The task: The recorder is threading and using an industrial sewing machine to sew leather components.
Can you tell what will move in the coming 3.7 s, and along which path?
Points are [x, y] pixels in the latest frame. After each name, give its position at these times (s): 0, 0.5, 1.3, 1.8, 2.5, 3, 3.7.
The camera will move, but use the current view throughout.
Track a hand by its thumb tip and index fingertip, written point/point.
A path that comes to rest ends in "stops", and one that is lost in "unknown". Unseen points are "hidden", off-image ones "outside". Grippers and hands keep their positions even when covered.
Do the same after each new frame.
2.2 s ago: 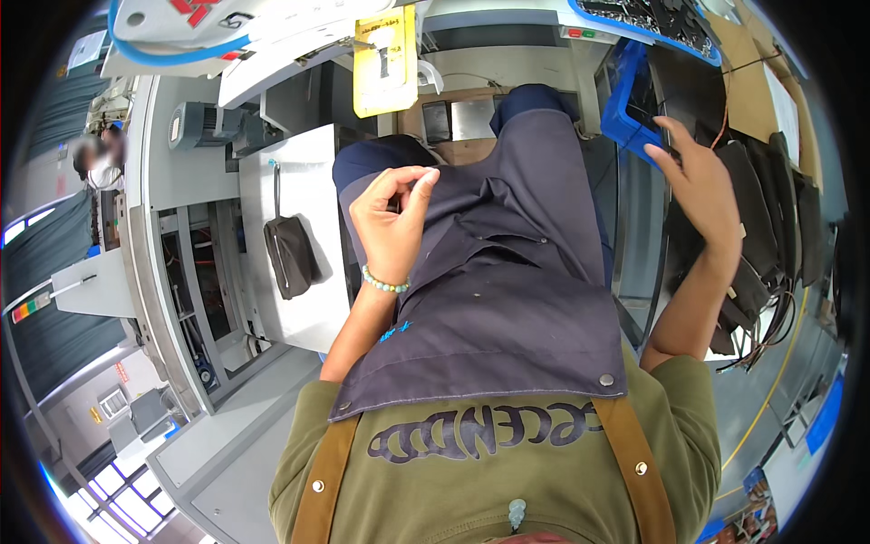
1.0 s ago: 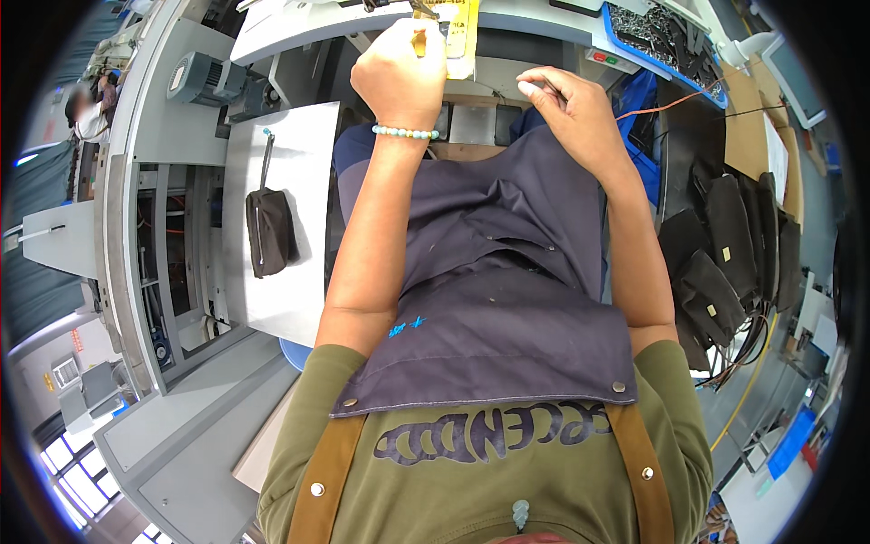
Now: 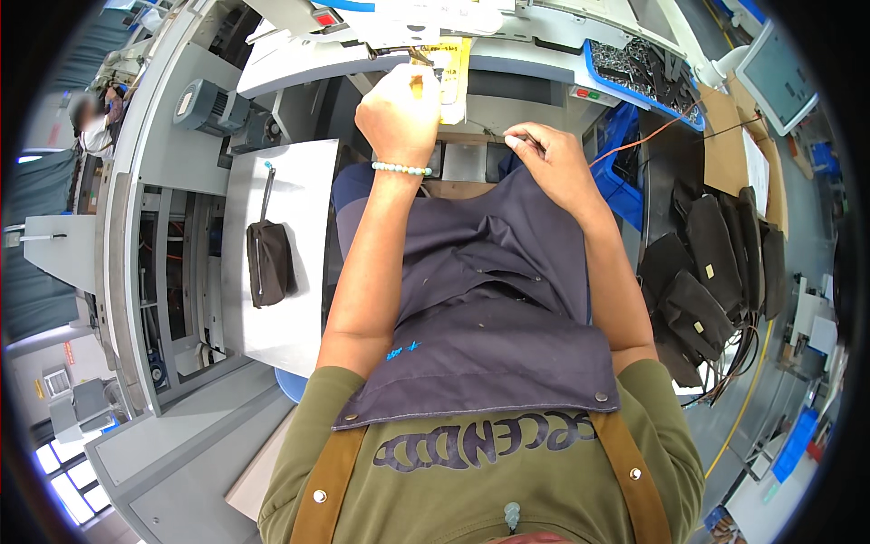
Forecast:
thread snips on an orange cord: [534, 146] [531, 148] [526, 166] [528, 169] [526, 168] [523, 116] [448, 53]
right hand: [515, 145]/[515, 138] [515, 148]/[514, 143] [510, 167]/[510, 163] [511, 170]/[513, 165] [512, 170]/[512, 165] [502, 113]/[497, 99] [444, 61]/[432, 47]

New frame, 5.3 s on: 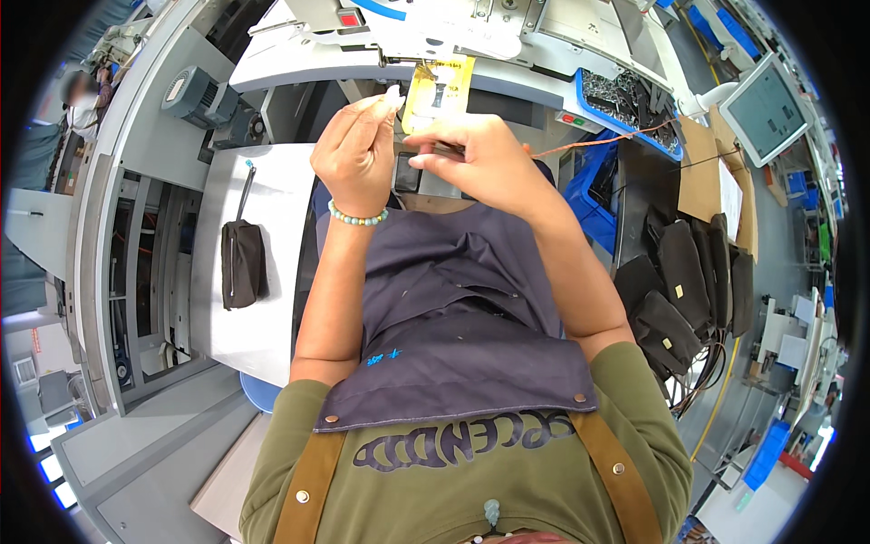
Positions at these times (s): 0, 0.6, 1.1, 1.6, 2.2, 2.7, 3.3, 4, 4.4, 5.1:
thread snips on an orange cord: [438, 148] [483, 117] [463, 165] [470, 146] [479, 124] [486, 70] [479, 76] [479, 79] [467, 79] [483, 108]
left hand: [386, 110]/[389, 99] [371, 100]/[370, 85] [428, 108]/[431, 97] stops
right hand: [423, 162]/[411, 142] [460, 120]/[461, 115] [451, 125]/[434, 152] [489, 122]/[499, 112] [457, 126]/[458, 117] [452, 66]/[452, 63] [450, 69]/[449, 65] [449, 72]/[450, 66] [439, 88]/[444, 71] [446, 80]/[454, 79]

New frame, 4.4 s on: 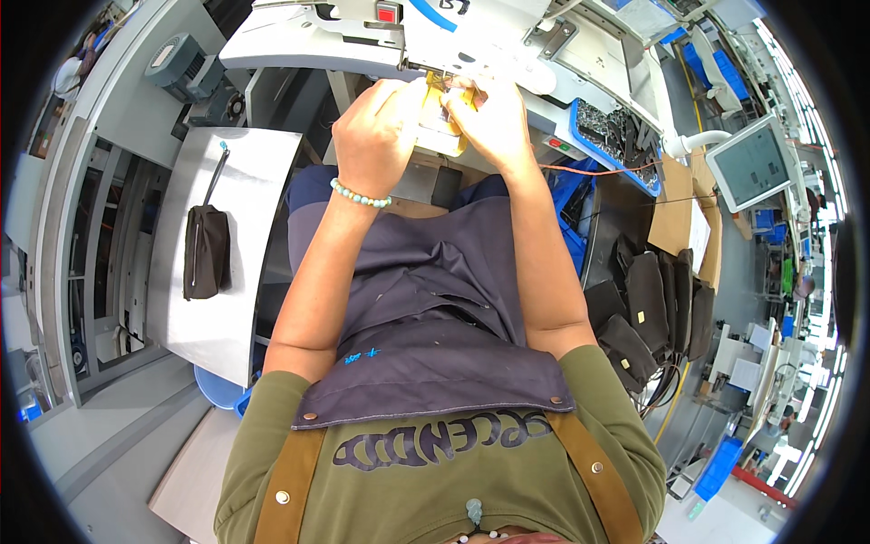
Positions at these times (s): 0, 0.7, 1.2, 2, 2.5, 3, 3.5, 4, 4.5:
thread snips on an orange cord: [477, 97] [494, 131] [510, 166] [519, 213] [518, 220] [487, 223] [549, 198] [613, 172] [656, 140]
empty metal bobbin: hidden hidden hidden hidden hidden [377, 162] [424, 185] [579, 152] [641, 114]
metal bobbin case: hidden hidden hidden [358, 172] [365, 174] [375, 176] [413, 209] hidden hidden
left hand: [412, 100]/[419, 90] [414, 100]/[419, 91] [451, 153]/[458, 139] [357, 136]/[373, 140] [388, 106]/[387, 85] [327, 114]/[401, 111] [389, 125]/[450, 146] unknown
right hand: [448, 101]/[455, 84] [457, 94]/[464, 94] [470, 178]/[472, 162] [512, 204]/[494, 198] [504, 216]/[498, 211] [469, 209]/[458, 195] [434, 200]/[427, 169] [574, 164]/[570, 142] [634, 119]/[623, 103]

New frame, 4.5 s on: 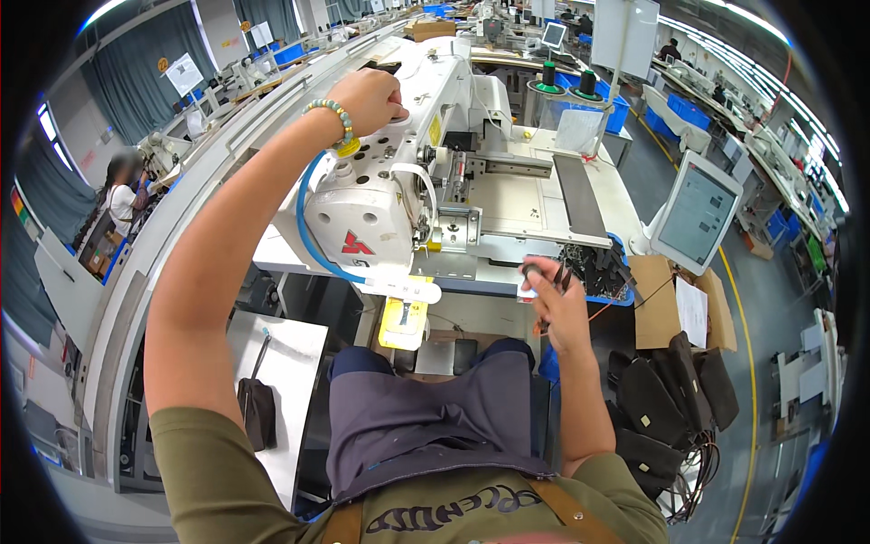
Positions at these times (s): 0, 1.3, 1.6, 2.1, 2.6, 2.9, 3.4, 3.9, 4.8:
thread snips on an orange cord: [561, 279] [502, 134] [501, 129] [418, 98] [415, 109] [415, 108] [440, 143] [473, 191] [511, 124]
empty metal bobbin: [530, 271] [467, 136] [468, 131] [430, 122] [391, 114] [391, 114] [384, 115] stops
bobbin wound with dark thread: hidden hidden [387, 331] [428, 383] [425, 377] [454, 371] [418, 349] [369, 317] hidden
metal bobbin case: hidden hidden [345, 379] [382, 413] [385, 402] [377, 395] [362, 380] [345, 361] hidden
left hand: [405, 115]/[391, 110] [359, 333]/[374, 312] [360, 312]/[406, 302] [413, 362]/[443, 382] [411, 353]/[449, 369] [443, 354]/[473, 369] [419, 344]/[460, 352] [346, 298]/[402, 315] [392, 395]/[406, 407]
right hand: [534, 274]/[526, 263] [471, 139]/[467, 131] [466, 136]/[464, 126] [407, 107]/[401, 91] [408, 109]/[387, 95] [411, 108]/[390, 96] [422, 82]/[404, 85] [451, 205]/[474, 196] [486, 127]/[481, 128]

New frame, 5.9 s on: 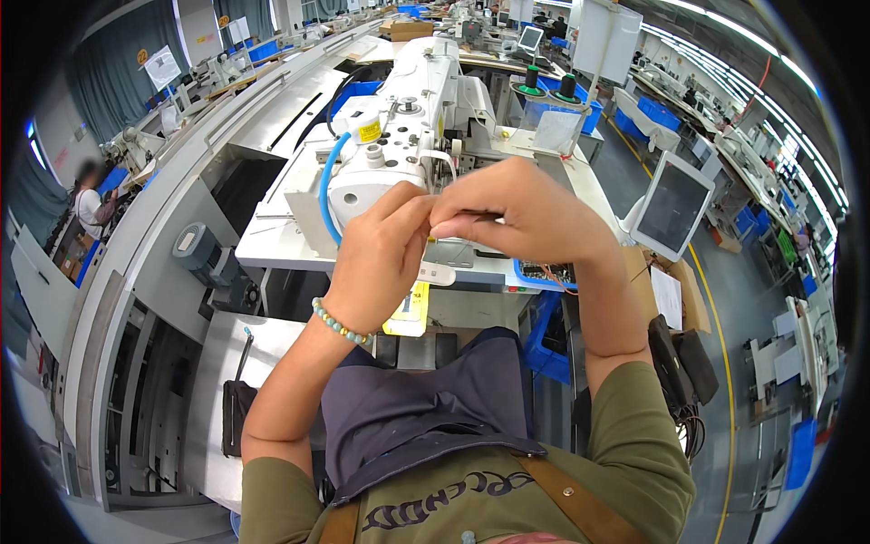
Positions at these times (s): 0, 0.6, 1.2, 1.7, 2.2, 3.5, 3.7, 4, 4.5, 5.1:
thread snips on an orange cord: [483, 218] [447, 114] [444, 62] [431, 95] hidden hidden hidden hidden [448, 102] hidden
metal bobbin case: hidden hidden hidden hidden hidden hidden hidden [481, 229] [471, 238] [399, 230]
strand of dark sewing thread: [432, 211] [400, 174] [396, 149] [421, 149] [447, 142] [461, 145] [444, 147] [455, 146] [447, 144] [396, 133]
left hand: [429, 216]/[443, 201] [386, 196]/[404, 204] [365, 197]/[370, 206] [430, 174]/[443, 181] [496, 176]/[504, 178] [481, 164]/[515, 179] [475, 161]/[508, 174] [474, 165]/[502, 185] [460, 169]/[483, 191] [373, 148]/[408, 170]
right hand: [447, 229]/[441, 220] [414, 143]/[401, 133] [417, 87]/[421, 86] [416, 113]/[421, 108] [398, 105]/[406, 104] [417, 92]/[419, 90] [415, 105]/[418, 106] [442, 107]/[441, 108] [432, 111]/[439, 108] [431, 103]/[448, 107]

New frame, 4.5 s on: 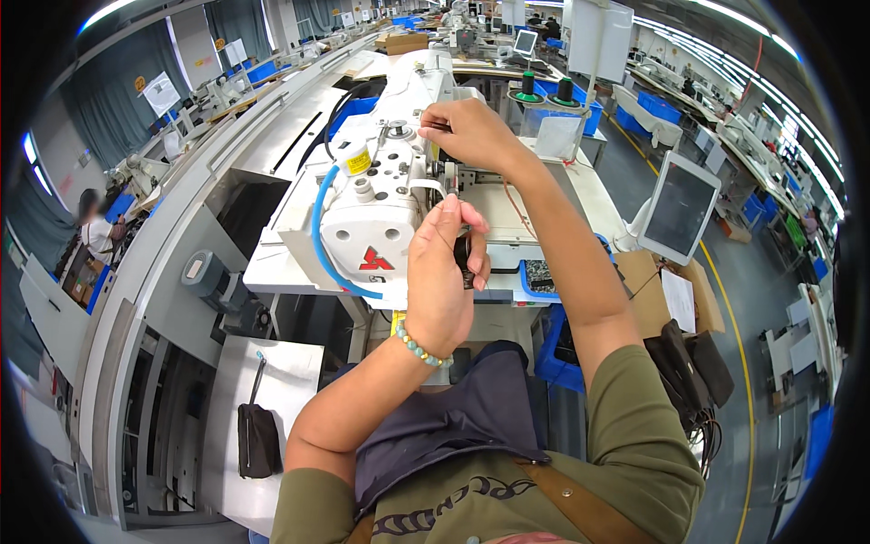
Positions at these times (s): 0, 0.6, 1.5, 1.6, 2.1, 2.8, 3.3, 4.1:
thread snips on an orange cord: [438, 124] hidden hidden hidden [565, 325] [593, 318] [611, 313] hidden
metal bobbin case: [465, 272] [387, 272] hidden hidden hidden hidden hidden hidden
strand of dark sewing thread: [438, 170] [385, 163] hidden hidden hidden hidden hidden hidden
left hand: [449, 200]/[474, 222] [354, 188]/[390, 210] [224, 368]/[240, 372] [261, 403]/[268, 409] [269, 475]/[261, 460] [271, 454]/[275, 447] [346, 415]/[355, 423] [285, 75]/[294, 84]
right hand: [422, 135]/[430, 130] [422, 125]/[440, 127] [559, 284]/[550, 292] [560, 324]/[556, 326] [560, 329]/[552, 320] [547, 329]/[546, 323] [602, 318]/[610, 305] [454, 78]/[448, 72]

